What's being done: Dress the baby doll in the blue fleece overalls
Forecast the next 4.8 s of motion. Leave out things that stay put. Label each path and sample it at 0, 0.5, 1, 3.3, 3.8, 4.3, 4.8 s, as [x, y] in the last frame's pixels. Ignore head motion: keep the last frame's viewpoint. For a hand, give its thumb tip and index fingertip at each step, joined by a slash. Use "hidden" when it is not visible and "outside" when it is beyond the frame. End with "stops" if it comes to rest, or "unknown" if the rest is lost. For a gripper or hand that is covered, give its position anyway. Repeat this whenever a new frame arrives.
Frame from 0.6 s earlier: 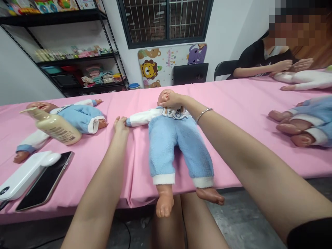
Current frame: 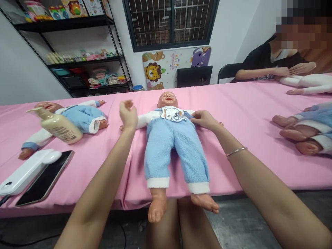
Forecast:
left hand: [134, 108]/[133, 101] [190, 117]/[193, 117] [183, 110]/[184, 103] [188, 110]/[190, 104] [188, 95]/[181, 89] [162, 118]/[157, 124] [160, 123]/[157, 123]
right hand: [190, 120]/[191, 120] [196, 113]/[197, 114] [212, 109]/[213, 105] unknown

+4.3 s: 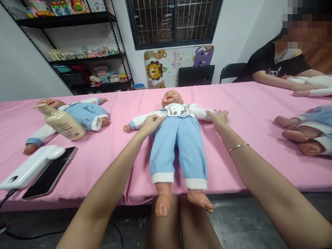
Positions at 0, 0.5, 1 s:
left hand: [165, 117]/[160, 123] [163, 122]/[160, 122] [157, 118]/[154, 123]
right hand: [207, 113]/[220, 112] [191, 115]/[193, 118] [191, 114]/[191, 118]

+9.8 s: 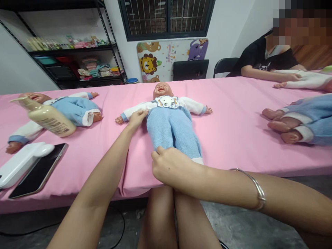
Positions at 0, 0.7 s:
right hand: [161, 165]/[163, 169] [151, 144]/[151, 141]

